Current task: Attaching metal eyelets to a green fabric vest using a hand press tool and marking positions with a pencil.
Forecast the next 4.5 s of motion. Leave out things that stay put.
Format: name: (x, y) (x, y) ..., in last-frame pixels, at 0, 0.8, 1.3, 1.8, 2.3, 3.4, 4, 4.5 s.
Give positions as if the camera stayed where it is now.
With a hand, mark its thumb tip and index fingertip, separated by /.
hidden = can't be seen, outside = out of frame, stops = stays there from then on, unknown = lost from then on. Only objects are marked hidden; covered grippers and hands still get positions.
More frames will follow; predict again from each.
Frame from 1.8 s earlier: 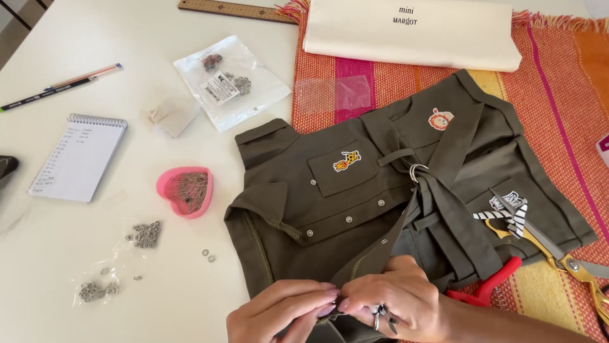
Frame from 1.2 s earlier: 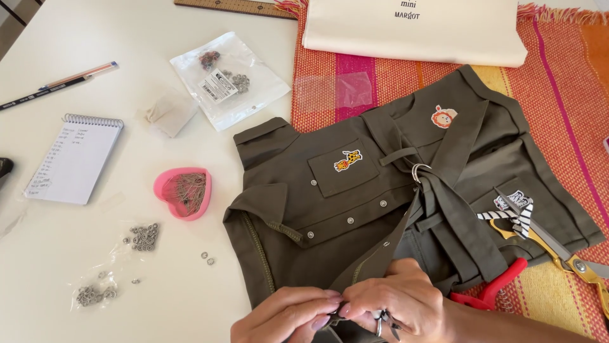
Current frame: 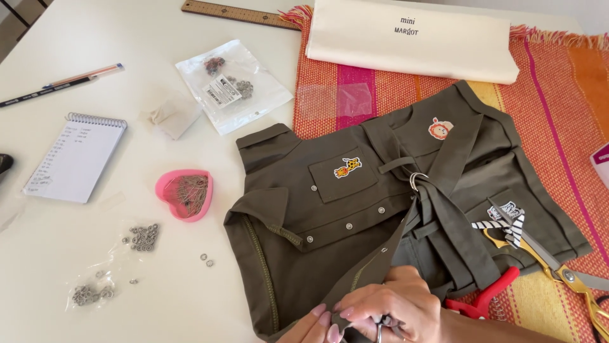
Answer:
small silver scissors: (380, 328) (372, 293) (369, 286) (367, 276) stops
left hand: (338, 330)/(334, 322) (330, 309)/(321, 302) (325, 305)/(318, 300) (325, 296)/(317, 296) (325, 302)/(317, 295) (318, 295)/(332, 283) (319, 290)/(329, 283) (322, 291)/(331, 285)
right hand: (349, 312)/(349, 314) (341, 308)/(328, 298) (335, 304)/(327, 295) (334, 298)/(328, 289) stops

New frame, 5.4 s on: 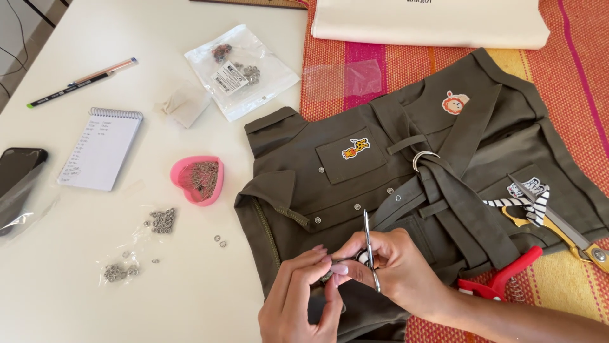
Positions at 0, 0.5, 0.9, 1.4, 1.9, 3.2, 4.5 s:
small silver scissors: (369, 252) (372, 253) (382, 258) (425, 188) (375, 112) (355, 123) (355, 123)
red hand press pliers: (495, 288) (495, 288) (495, 288) (495, 288) (495, 288) (495, 288) (379, 276)
left hand: (331, 267)/(331, 263) (322, 270)/(333, 262) (311, 270)/(321, 262) (328, 294)/(344, 291) (327, 288)/(344, 288) (304, 267)/(315, 261) (321, 284)/(333, 280)
right hand: (335, 268)/(331, 267) (336, 270)/(335, 271) (351, 284)/(335, 240) (386, 143)/(370, 103) (375, 93)/(343, 99) outside/(488, 261) (363, 253)/(385, 234)

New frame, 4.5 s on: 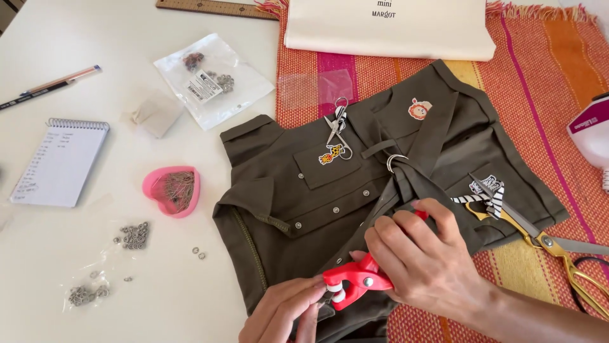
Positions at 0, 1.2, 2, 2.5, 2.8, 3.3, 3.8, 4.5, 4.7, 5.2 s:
red hand press pliers: (369, 276) (368, 276) (367, 278) (397, 279) (351, 274) (344, 268) (359, 249) (348, 268) (347, 270) (342, 270)
left hand: (314, 289)/(326, 284) (313, 289)/(324, 286) (319, 288)/(324, 289) (314, 288)/(323, 285) (309, 282)/(313, 277) (306, 280)/(309, 275) (300, 280)/(305, 275) (303, 284)/(309, 280) stops
right hand: (353, 256)/(372, 235) (352, 247)/(384, 257) (352, 243)/(385, 259) (375, 270)/(358, 257) (338, 274)/(324, 262) (328, 272)/(317, 259) (354, 254)/(321, 223) (359, 224)/(356, 239) (360, 221)/(363, 242) (367, 227)/(382, 265)

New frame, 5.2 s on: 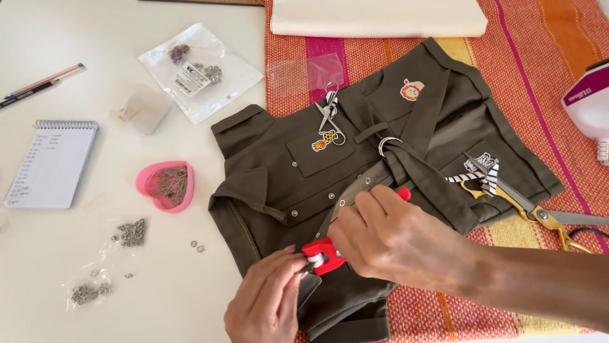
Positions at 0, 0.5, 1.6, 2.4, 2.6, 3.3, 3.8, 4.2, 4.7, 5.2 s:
olive green fabric vest: (369, 177) (358, 178) (353, 181) (360, 179) (363, 181) stops
red hand press pliers: (336, 252) (389, 288) (389, 308) (443, 294) (423, 327) (417, 327) (416, 322) (412, 321) (422, 320) (415, 319)
left hand: (300, 264)/(304, 260) (318, 275)/(328, 278) (332, 286)/(344, 291) (348, 306)/(354, 308) (359, 313)/(362, 318) (365, 318)/(369, 321) (363, 318)/(369, 319) (366, 317)/(369, 318) (366, 321)/(369, 323) (363, 321)/(368, 321)
right hand: (358, 208)/(375, 245) (361, 275)/(358, 260) (368, 293)/(361, 293) (425, 303)/(432, 329) outside (423, 342)/outside (417, 331)/(445, 341) (404, 321)/(446, 334) (404, 337)/outside (401, 333)/(437, 332)

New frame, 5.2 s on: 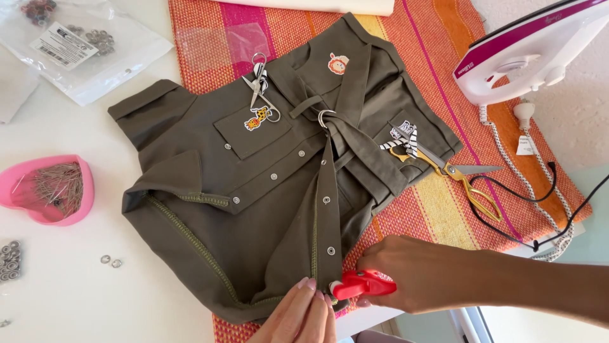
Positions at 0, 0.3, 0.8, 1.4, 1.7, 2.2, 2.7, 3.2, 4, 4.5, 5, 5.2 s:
olive green fabric vest: (307, 160) (307, 159) (309, 159) (311, 159) (308, 162) (311, 165) (312, 160) (308, 157) (295, 166) (288, 170) stops
red hand press pliers: (366, 285) (363, 286) (364, 287) (392, 242) (395, 228) (401, 233) (367, 200) (371, 235) (240, 193) (241, 201) stops
left hand: (322, 301)/(327, 299) (319, 299)/(325, 299) (338, 276)/(337, 280) (311, 284)/(319, 291) (294, 280)/(302, 261) (243, 243)/(245, 240) (218, 235)/(230, 235) (253, 225)/(241, 223) (214, 238)/(207, 245) (210, 242)/(205, 250) (217, 245)/(203, 230) (243, 246)/(214, 224)
right hand: (356, 301)/(387, 291) (356, 295)/(385, 292) (359, 293)/(382, 297) (386, 260)/(377, 224) (384, 245)/(386, 209) (390, 245)/(385, 214) (358, 239)/(356, 188) (357, 259)/(326, 258) (256, 197)/(244, 165) (252, 185)/(253, 175) (249, 173)/(266, 178) (252, 170)/(267, 180)

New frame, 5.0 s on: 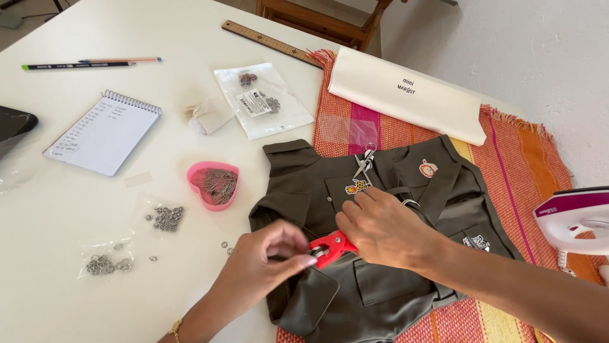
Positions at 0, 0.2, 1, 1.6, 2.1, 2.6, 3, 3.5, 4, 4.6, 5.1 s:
olive green fabric vest: (386, 230) (387, 230) (392, 231) (403, 226) (401, 224) (394, 227) (392, 228) (397, 230) (396, 233) (402, 235) (402, 227)
red hand press pliers: (338, 244) (336, 244) (404, 302) (402, 316) (414, 266) (410, 266) (412, 264) (413, 267) (416, 267) (417, 313) (405, 304)
left hand: (316, 264)/(308, 250) (334, 274)/(315, 248) (331, 274)/(308, 254) (351, 302)/(356, 296) (354, 300)/(363, 305) (350, 324)/(342, 309) (335, 328)/(341, 327) (385, 331)/(377, 320) (337, 328)/(340, 326) (355, 293)/(319, 311) (362, 294)/(356, 293)
right hand: (350, 223)/(361, 231) (352, 221)/(361, 233) (394, 322)/(401, 285) (370, 294)/(371, 290) (387, 309)/(378, 307) (389, 325)/(391, 329) (397, 323)/(394, 324) (395, 328)/(395, 321) (398, 324)/(401, 321) (420, 318)/(425, 317) (409, 319)/(412, 320)

